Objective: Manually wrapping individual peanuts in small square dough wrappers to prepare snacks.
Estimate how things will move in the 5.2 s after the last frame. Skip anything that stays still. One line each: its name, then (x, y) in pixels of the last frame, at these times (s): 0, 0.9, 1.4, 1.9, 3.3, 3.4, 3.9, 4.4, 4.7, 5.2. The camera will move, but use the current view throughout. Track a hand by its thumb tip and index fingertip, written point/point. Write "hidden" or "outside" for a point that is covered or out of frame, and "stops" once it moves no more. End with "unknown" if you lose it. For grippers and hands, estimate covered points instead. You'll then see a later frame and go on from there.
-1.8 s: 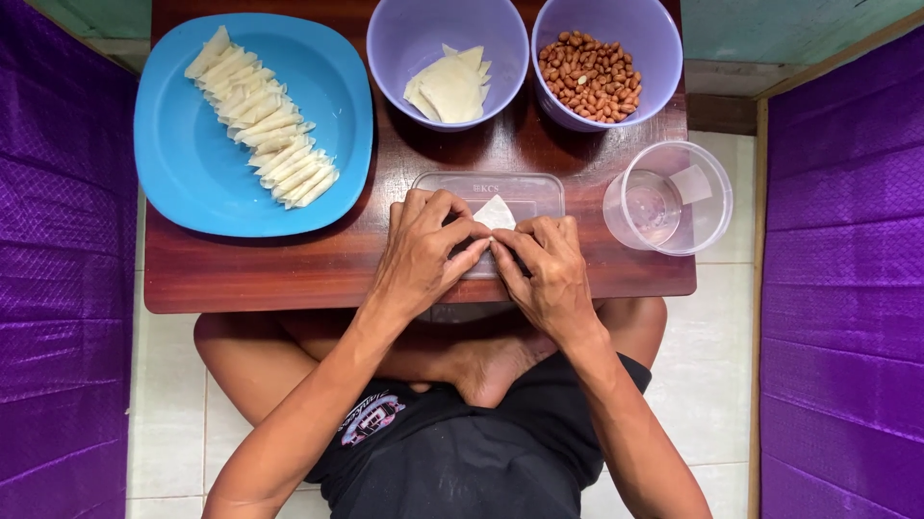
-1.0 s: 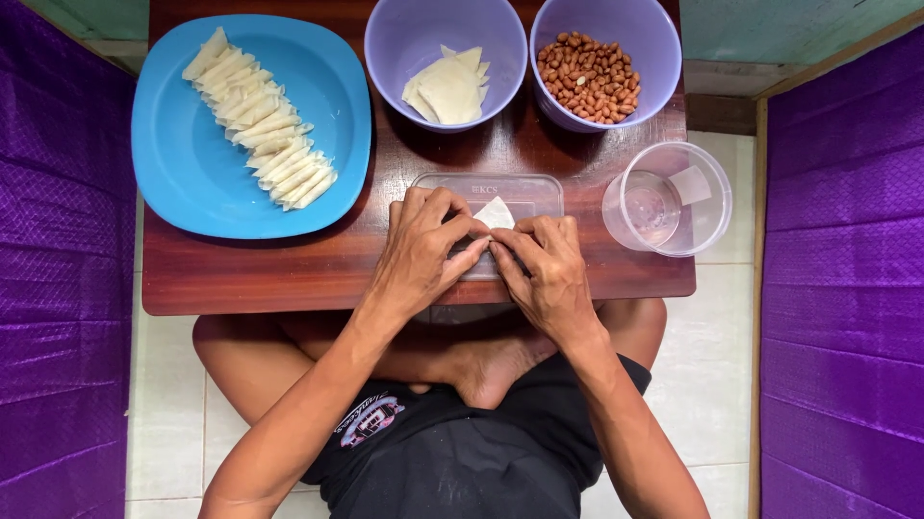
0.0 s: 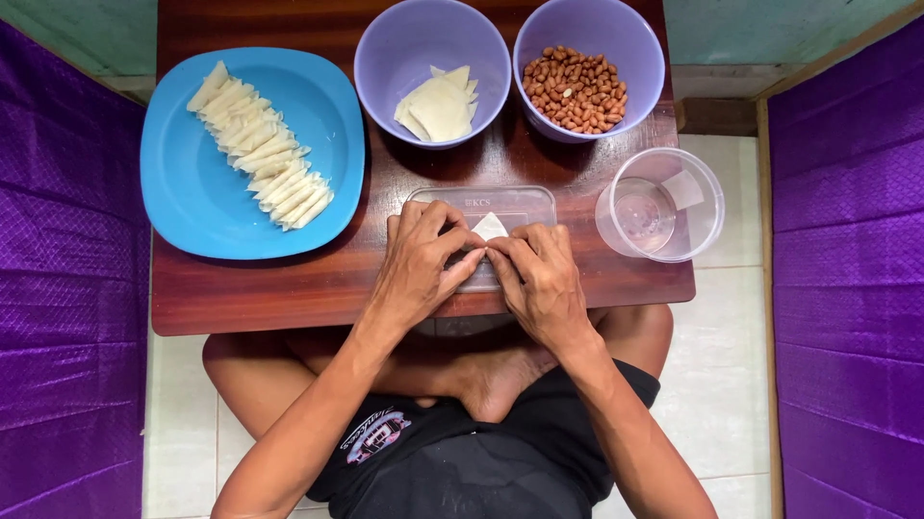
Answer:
small square dough wrapper: (489, 231) (489, 231) (489, 231) (491, 229) (480, 250) (480, 252) (470, 267) (470, 279) (465, 285) (434, 299)
left hand: (482, 253)/(480, 249) (483, 253)/(478, 250) (483, 250)/(479, 245) (483, 244)/(482, 237) (487, 267)/(483, 250) (485, 269)/(481, 252) (482, 278)/(470, 257) (490, 313)/(481, 262) (468, 298)/(468, 269) (436, 295)/(433, 281)
right hand: (491, 248)/(489, 247) (493, 247)/(490, 244) (491, 248)/(491, 245) (491, 242)/(490, 240) (494, 260)/(475, 261) (493, 262)/(475, 266) (489, 280)/(474, 275) (475, 295)/(462, 300) (470, 297)/(457, 304) (440, 302)/(428, 306)

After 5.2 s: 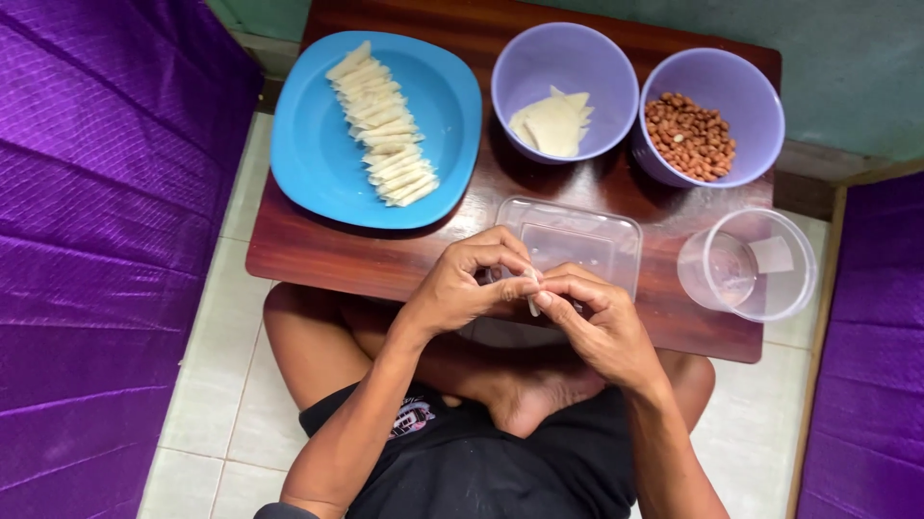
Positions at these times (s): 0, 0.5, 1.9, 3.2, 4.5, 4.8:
small square dough wrapper: (533, 296) (456, 216) (380, 157) (378, 155) (383, 151) hidden
left hand: (537, 292)/(536, 279) (379, 223)/(382, 216) (376, 166)/(372, 162) (375, 170)/(371, 161) (374, 164)/(368, 151) (404, 173)/(400, 161)
right hand: (539, 300)/(524, 301) (465, 225)/(456, 225) (386, 144)/(405, 154) (393, 145)/(400, 153) (401, 150)/(405, 157) (517, 167)/(510, 147)

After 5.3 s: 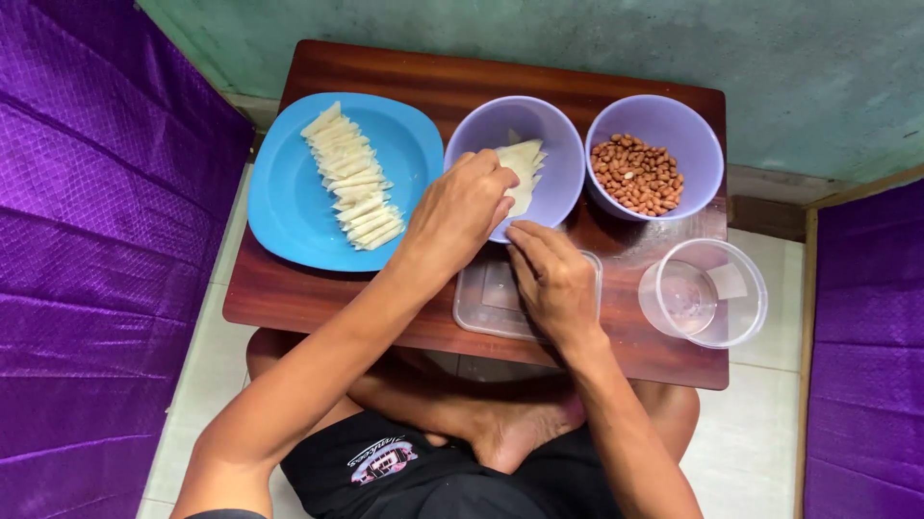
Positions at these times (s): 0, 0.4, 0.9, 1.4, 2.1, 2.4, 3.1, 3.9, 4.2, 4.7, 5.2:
small square dough wrapper: hidden hidden (527, 174) (506, 174) (518, 298) (525, 314) stops
left hand: (507, 203)/(507, 195) (499, 198)/(505, 183) (503, 205)/(511, 191) (496, 184)/(500, 175) (517, 280)/(529, 268) (521, 303)/(525, 285) (535, 315)/(535, 290) (521, 300)/(525, 307) (515, 291)/(524, 305) (511, 291)/(520, 292) (522, 313)/(524, 303)
right hand: (511, 246)/(506, 235) (515, 246)/(509, 238) (518, 246)/(513, 238) (518, 243)/(513, 229) (530, 299)/(538, 263) (545, 307)/(551, 280) (544, 318)/(558, 291) (534, 322)/(549, 285) (534, 317)/(545, 285) (537, 318)/(546, 288) (545, 318)/(554, 290)

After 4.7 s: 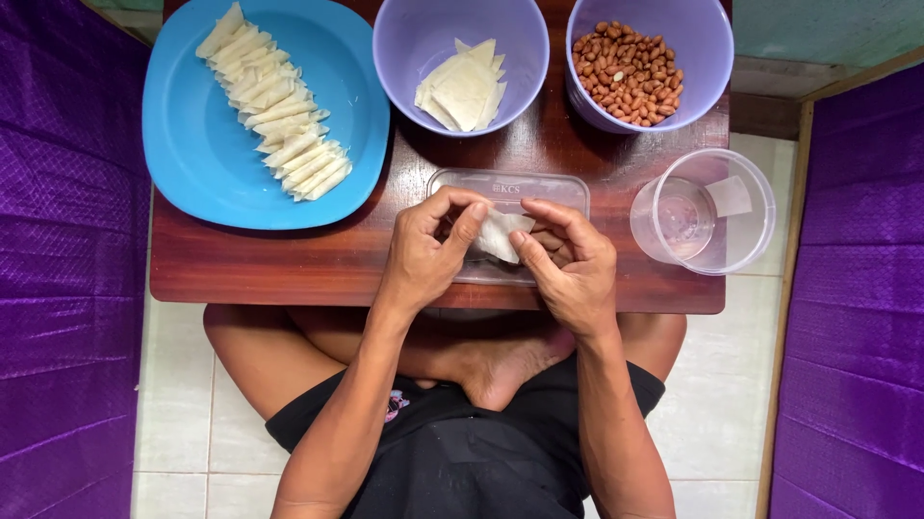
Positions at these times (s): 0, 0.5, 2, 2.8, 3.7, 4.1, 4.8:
small square dough wrapper: (501, 235) (507, 232) (504, 242) (543, 237) (543, 237) (543, 237) (520, 225)
left hand: (483, 208)/(494, 208) (498, 233)/(500, 220) (458, 207)/(483, 221) (602, 98)/(611, 90) (594, 69)/(588, 30) (527, 218)/(531, 210) (509, 245)/(505, 242)
right hand: (517, 236)/(525, 200) (526, 235)/(534, 202) (513, 249)/(511, 245) (722, 106)/(717, 96) (654, 70)/(652, 65) (585, 228)/(573, 224) (521, 255)/(519, 243)

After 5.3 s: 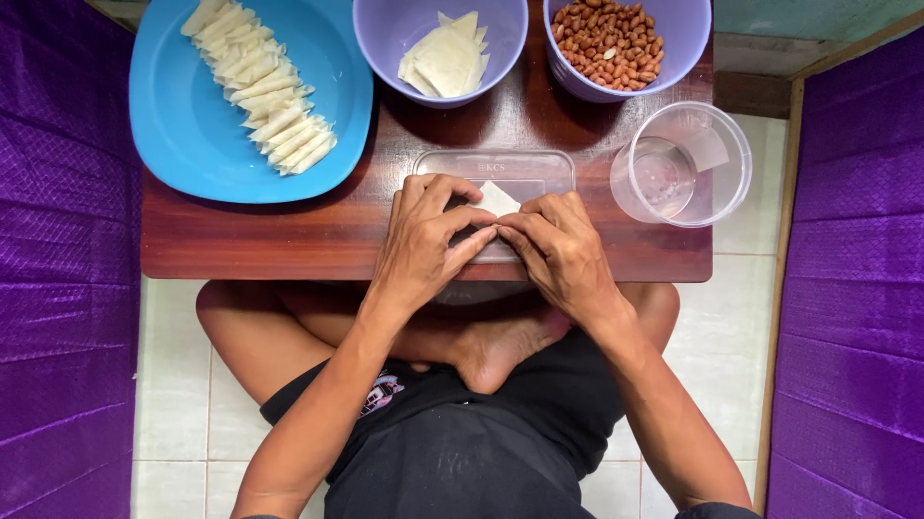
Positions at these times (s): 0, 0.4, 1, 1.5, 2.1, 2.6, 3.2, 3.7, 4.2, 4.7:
small square dough wrapper: (495, 203) (495, 205) (490, 205) (482, 199) (481, 201) (479, 199) (482, 209) (484, 234) (479, 243) (491, 261)
left hand: (494, 231)/(492, 224) (493, 231)/(489, 227) (490, 234)/(490, 219) (486, 233)/(484, 224) (484, 229)/(481, 224) (486, 229)/(481, 219) (501, 225)/(494, 211) (496, 239)/(499, 226) (494, 251)/(495, 238) (500, 258)/(501, 243)
right hand: (504, 225)/(500, 222) (503, 233)/(498, 229) (497, 231)/(502, 227) (495, 223)/(507, 223) (495, 225)/(495, 219) (493, 216)/(501, 216) (505, 211)/(498, 207) (503, 234)/(500, 220) (503, 250)/(507, 236) (516, 255)/(507, 244)

